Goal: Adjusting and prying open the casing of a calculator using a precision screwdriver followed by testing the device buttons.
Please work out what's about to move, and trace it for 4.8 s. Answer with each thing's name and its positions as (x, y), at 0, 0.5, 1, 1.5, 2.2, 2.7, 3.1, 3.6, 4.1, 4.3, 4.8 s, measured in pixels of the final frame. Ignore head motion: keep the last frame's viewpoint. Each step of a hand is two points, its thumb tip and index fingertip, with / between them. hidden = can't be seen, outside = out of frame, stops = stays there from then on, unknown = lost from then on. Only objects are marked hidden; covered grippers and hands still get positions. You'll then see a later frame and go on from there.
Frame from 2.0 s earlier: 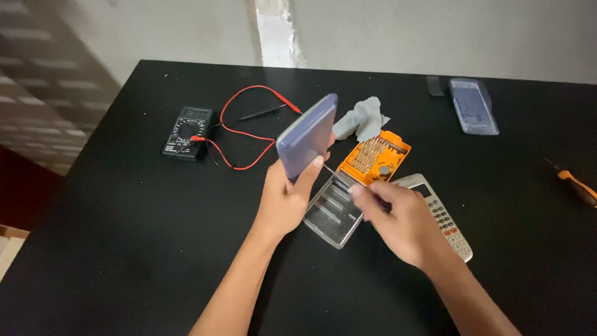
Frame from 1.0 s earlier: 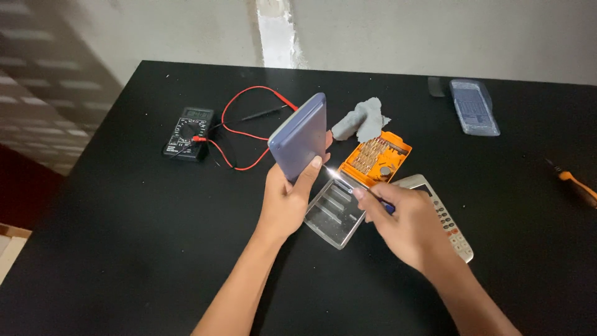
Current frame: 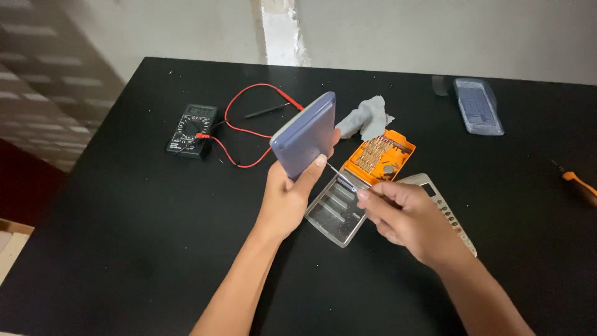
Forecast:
blue-backed calculator: (304, 135) (275, 118) (247, 126) (243, 128) (328, 156) (325, 158) (323, 156) (323, 155) (319, 147) (319, 146) (281, 130)
blue-handled screwdriver: (356, 189) (387, 203) (354, 207) (344, 216) (397, 186) (382, 192) (383, 198) (387, 195) (401, 176) (404, 173) (391, 177)
left hand: (328, 154)/(337, 136) (308, 144)/(314, 121) (274, 136)/(270, 119) (251, 123)/(271, 119) (343, 157)/(355, 165) (347, 162)/(350, 167) (344, 158)/(348, 165) (345, 156)/(349, 158) (351, 158)/(353, 151) (349, 156)/(352, 150) (315, 144)/(320, 129)
right hand: (358, 203)/(356, 211) (382, 174)/(378, 210) (350, 213)/(350, 206) (357, 222)/(348, 210) (379, 189)/(372, 188) (368, 191)/(366, 191) (369, 196)/(364, 196) (368, 197)/(369, 195) (370, 193)/(363, 188) (371, 195)/(363, 185) (398, 192)/(396, 177)

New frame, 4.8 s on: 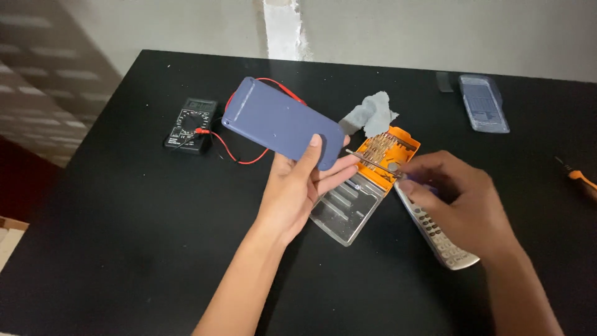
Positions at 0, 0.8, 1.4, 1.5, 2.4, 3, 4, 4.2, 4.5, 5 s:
blue-backed calculator: (284, 123) (290, 121) (296, 121) (296, 121) (299, 126) (301, 130) (293, 153) stops
blue-handled screwdriver: (396, 174) (407, 180) (408, 183) (408, 183) (405, 186) (391, 184) (380, 185) (372, 192) (375, 187) (370, 186)
left hand: (319, 138)/(324, 123) (332, 145)/(324, 123) (336, 151)/(334, 131) (337, 151)/(333, 131) (337, 152)/(332, 132) (330, 151)/(334, 144) (329, 150)/(331, 122) (328, 149)/(337, 120) (327, 152)/(336, 122) (324, 151)/(337, 126)
right hand: (404, 189)/(401, 174) (407, 190)/(406, 171) (409, 194)/(410, 174) (408, 194)/(410, 176) (407, 197)/(407, 177) (389, 201)/(400, 175) (376, 202)/(381, 200) (380, 181)/(369, 219) (373, 191)/(375, 208) (368, 197)/(371, 199)

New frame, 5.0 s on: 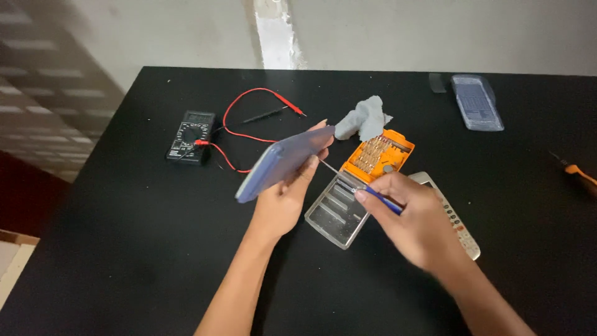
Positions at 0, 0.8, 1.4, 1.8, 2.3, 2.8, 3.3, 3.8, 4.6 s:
blue-backed calculator: (285, 161) (281, 144) (276, 142) (279, 147) (284, 154) (282, 153) (289, 154) stops
left hand: (314, 154)/(325, 130) (311, 155)/(317, 132) (310, 150)/(311, 126) (310, 151)/(314, 129) (314, 154)/(317, 127) (312, 154)/(316, 128) (317, 154)/(327, 134) stops
right hand: (360, 197)/(365, 199) (360, 204)/(371, 182) (361, 206)/(367, 184) (364, 200)/(365, 176) (361, 196)/(365, 197) (355, 203)/(363, 196) (361, 192)/(367, 210) (356, 200)/(369, 205) (356, 202)/(368, 203)

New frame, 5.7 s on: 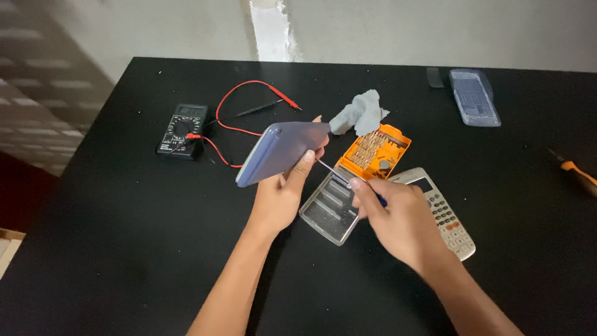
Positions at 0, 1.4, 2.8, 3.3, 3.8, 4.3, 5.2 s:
blue-backed calculator: (282, 150) (282, 145) (284, 145) (279, 144) (286, 136) (309, 149) (338, 199)
blue-handled screwdriver: (354, 185) (349, 189) (352, 193) (349, 189) (350, 188) (411, 153) (409, 161)
left hand: (312, 147)/(320, 124) (312, 146)/(320, 126) (312, 149)/(323, 135) (312, 149)/(321, 130) (311, 150)/(322, 143) (321, 173)/(328, 152) (360, 182)/(366, 173)
right hand: (355, 183)/(361, 210) (346, 180)/(343, 202) (353, 181)/(356, 204) (345, 197)/(348, 206) (347, 194)/(345, 210) (383, 173)/(382, 172) (371, 190)/(372, 187)

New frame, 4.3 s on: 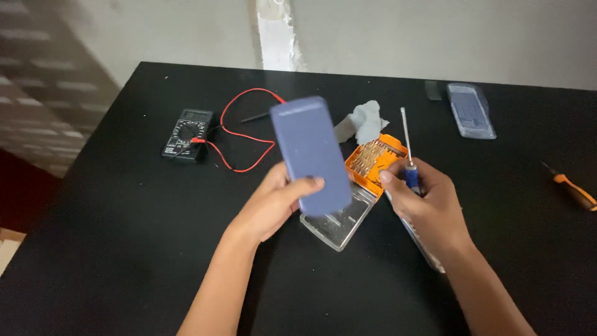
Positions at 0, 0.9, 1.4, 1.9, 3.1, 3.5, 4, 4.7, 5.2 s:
blue-backed calculator: (312, 156) (341, 204) (317, 150) (290, 122) (263, 122) (263, 123) (264, 124) (284, 139) (279, 142)
blue-handled screwdriver: (410, 162) (409, 170) (387, 181) (379, 192) (341, 209) (338, 215) (342, 211) (379, 208) (365, 221)
left hand: (324, 179)/(330, 159) (362, 188)/(367, 180) (291, 139)/(304, 139) (270, 136)/(269, 132) (273, 140)/(258, 124) (273, 141)/(260, 125) (274, 141)/(259, 126) (284, 141)/(278, 138) (281, 144)/(271, 142)
right hand: (384, 181)/(382, 180) (372, 197)/(373, 194) (358, 204)/(366, 212) (353, 196)/(349, 187) (342, 212)/(333, 204) (347, 220)/(335, 212) (344, 223)/(339, 215) (366, 229)/(362, 207) (356, 235)/(353, 216)

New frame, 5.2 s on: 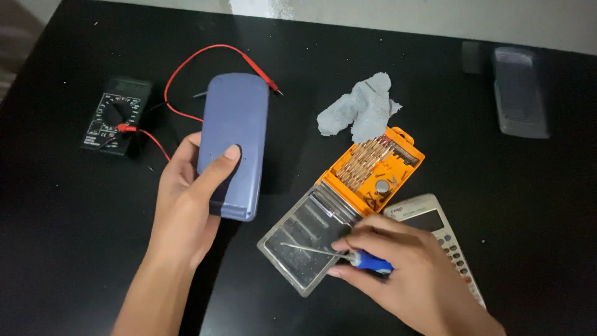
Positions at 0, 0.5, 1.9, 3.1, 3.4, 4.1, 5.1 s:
blue-backed calculator: (233, 146) (171, 140) (250, 205) (183, 260) stops
blue-handled screwdriver: (349, 257) (306, 243) (401, 223) (370, 226) (369, 232) (370, 235) (459, 189)
left hand: (234, 150)/(225, 143) (176, 138)/(168, 134) (253, 184)/(241, 172) (286, 185)/(304, 182) (278, 186)/(298, 184) (288, 194)/(302, 185) (319, 290)/(296, 230)
right hand: (335, 277)/(335, 248) (325, 260)/(302, 228) (349, 224)/(345, 234) (385, 242)/(361, 225) (381, 245)/(364, 217) (380, 246)/(371, 222) (474, 212)/(470, 175)

